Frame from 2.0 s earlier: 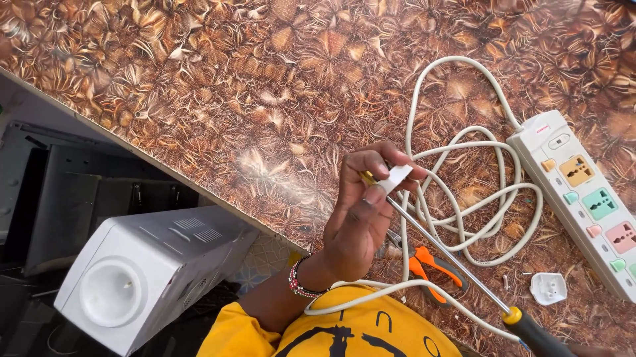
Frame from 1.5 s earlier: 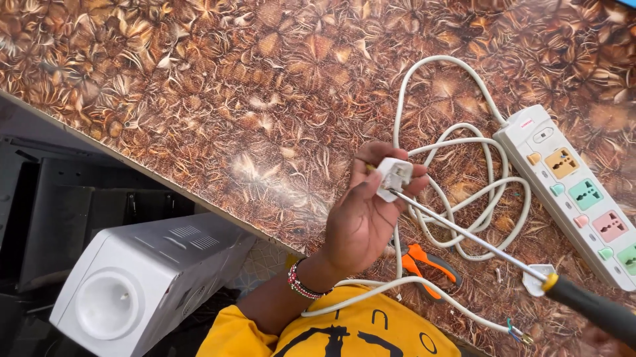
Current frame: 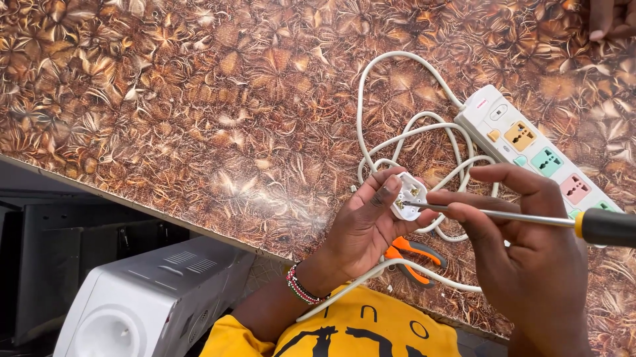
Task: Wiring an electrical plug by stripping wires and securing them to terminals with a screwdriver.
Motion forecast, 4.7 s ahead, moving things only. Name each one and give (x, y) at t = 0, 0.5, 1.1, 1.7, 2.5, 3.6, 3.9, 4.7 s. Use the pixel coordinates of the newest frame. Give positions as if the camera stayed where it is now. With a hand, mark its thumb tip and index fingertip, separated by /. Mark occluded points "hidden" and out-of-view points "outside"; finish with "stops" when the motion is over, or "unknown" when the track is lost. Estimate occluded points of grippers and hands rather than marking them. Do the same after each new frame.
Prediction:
white plug base with brass terminals: (408, 196) (381, 184) (367, 189) (379, 185) (381, 209) (372, 218) (373, 220) (375, 202)
black and yellow screwdriver: (552, 221) (608, 131) (458, 158) stops
white power cord with stripped wire end: (474, 289) (474, 289) (474, 289) (509, 312) (442, 238) (403, 239) (399, 238) (396, 211)
left hand: (392, 185)/(400, 173) (362, 172)/(378, 166) (345, 174)/(368, 165) (361, 165)/(382, 159) (389, 225)/(395, 193) (348, 212)/(378, 203) (350, 221)/(381, 209) (387, 233)/(383, 181)
right hand: (463, 206)/(445, 193) (530, 173)/(506, 178) (465, 312)/(459, 260) (491, 320)/(490, 304) (450, 248)/(439, 240) (393, 252)/(419, 242) (388, 250)/(415, 244) (396, 224)/(412, 218)

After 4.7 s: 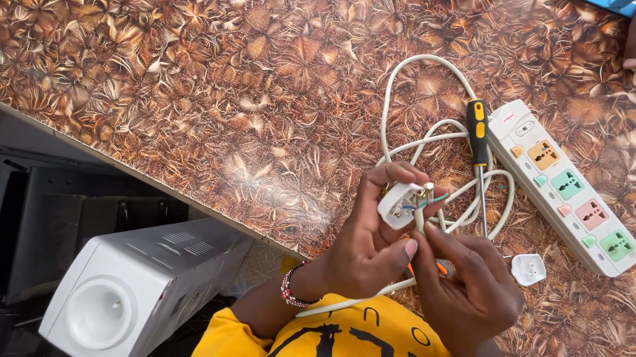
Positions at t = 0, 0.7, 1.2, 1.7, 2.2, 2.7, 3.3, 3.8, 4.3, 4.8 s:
white plug base with brass terminals: (401, 204) (398, 190) (400, 191) (396, 229) (402, 249) (401, 235) (381, 243) (369, 212) (392, 223) (393, 226)
white power cord with stripped wire end: (419, 217) (413, 208) (417, 212) (421, 257) (429, 284) (445, 283) (453, 269) (445, 265) (423, 263) (419, 270)
left hand: (411, 238)/(412, 184) (406, 213)/(405, 164) (406, 217)/(411, 167) (403, 239)/(405, 223) (400, 263)/(405, 249) (406, 254)/(401, 229) (413, 239)/(413, 254) (358, 202)/(393, 199) (365, 218)/(394, 216) (364, 222)/(392, 225)
right hand: (416, 229)/(435, 226) (416, 222)/(424, 215) (420, 228)/(431, 219) (417, 270)/(440, 264) (419, 284)/(444, 289) (435, 286)/(453, 288) (450, 275)/(463, 273) (436, 272)/(443, 262) (421, 275)/(439, 275) (414, 273)/(430, 272)

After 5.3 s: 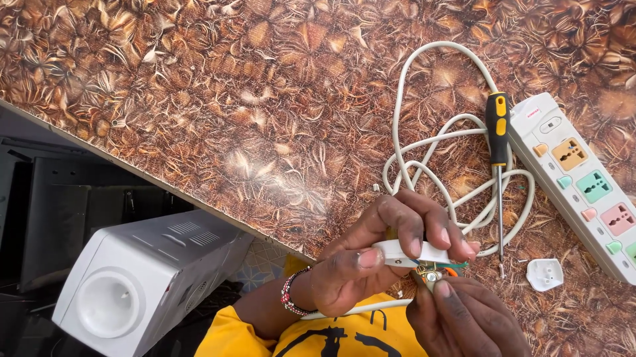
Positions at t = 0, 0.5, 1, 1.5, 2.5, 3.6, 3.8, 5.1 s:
white plug base with brass terminals: (410, 254) (402, 226) (384, 197) (396, 188) (401, 193) (399, 198) (399, 202) (413, 233)
black and yellow screwdriver: (499, 171) (499, 171) (503, 171) (553, 290) (543, 287) (489, 187) stops
white power cord with stripped wire end: (432, 284) (427, 243) (405, 217) (411, 217) (416, 223) (442, 221) (449, 218) (486, 258)
left hand: (377, 253)/(411, 253) (425, 245)/(411, 212) (402, 202)/(395, 174) (417, 196)/(404, 167) (419, 206)/(411, 175) (424, 212)/(414, 178) (397, 197)/(402, 177) (452, 255)/(439, 235)
right hand: (425, 289)/(442, 284) (420, 257)/(430, 254) (504, 203)/(516, 197) (524, 266)/(504, 243) (473, 248)/(481, 242) (442, 246)/(427, 241) (443, 247)/(439, 235) (473, 255)/(461, 235)

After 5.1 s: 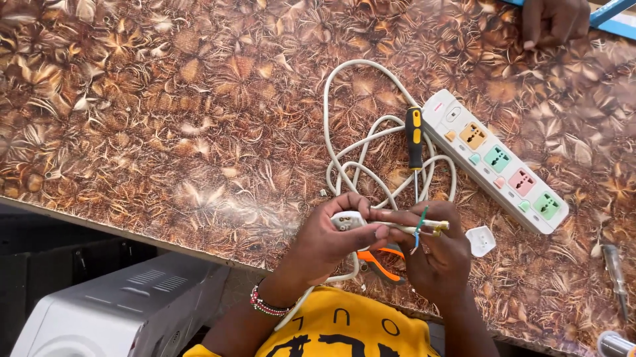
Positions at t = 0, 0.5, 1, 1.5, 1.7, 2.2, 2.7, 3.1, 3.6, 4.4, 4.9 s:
white plug base with brass terminals: (348, 221) (341, 222) (339, 225) (338, 226) (341, 228) (356, 221) (336, 218) (339, 218) (341, 218) (346, 206) (349, 208)
white power cord with stripped wire end: (409, 229) (405, 209) (404, 209) (403, 207) (406, 210) (433, 216) (366, 236) (363, 233) (365, 232) (366, 216) (371, 223)
left hand: (381, 232)/(370, 219) (379, 214)/(359, 214) (374, 214)/(354, 215) (373, 212)/(355, 215) (377, 214)/(358, 218) (387, 223)/(373, 215) (325, 199)/(339, 198) (326, 200)/(342, 196) (327, 198)/(345, 197) (358, 227)/(350, 186) (355, 218)/(358, 189)
right hand: (400, 230)/(388, 215) (401, 233)/(432, 241) (421, 231)/(412, 242) (412, 223)/(417, 230) (424, 227)/(408, 248) (428, 229)/(421, 219) (368, 250)/(377, 244) (363, 244)/(379, 240) (371, 246)/(382, 234) (369, 232)/(379, 220) (378, 238)/(385, 226)

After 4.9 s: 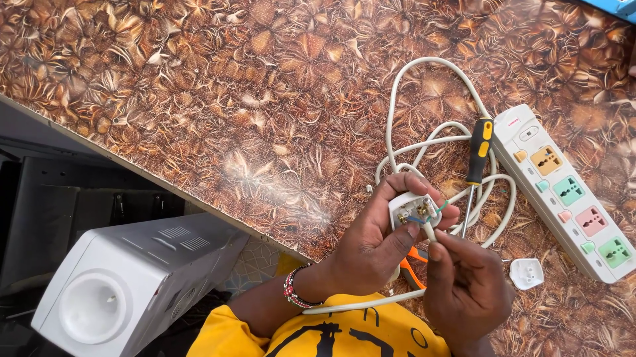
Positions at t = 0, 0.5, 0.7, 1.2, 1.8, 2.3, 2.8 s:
right hand: (435, 248)/(443, 238) (428, 245)/(437, 235) (432, 248)/(444, 238) (426, 245)/(441, 235) (427, 249)/(441, 236) (426, 249)/(446, 245) (422, 254)/(436, 236)

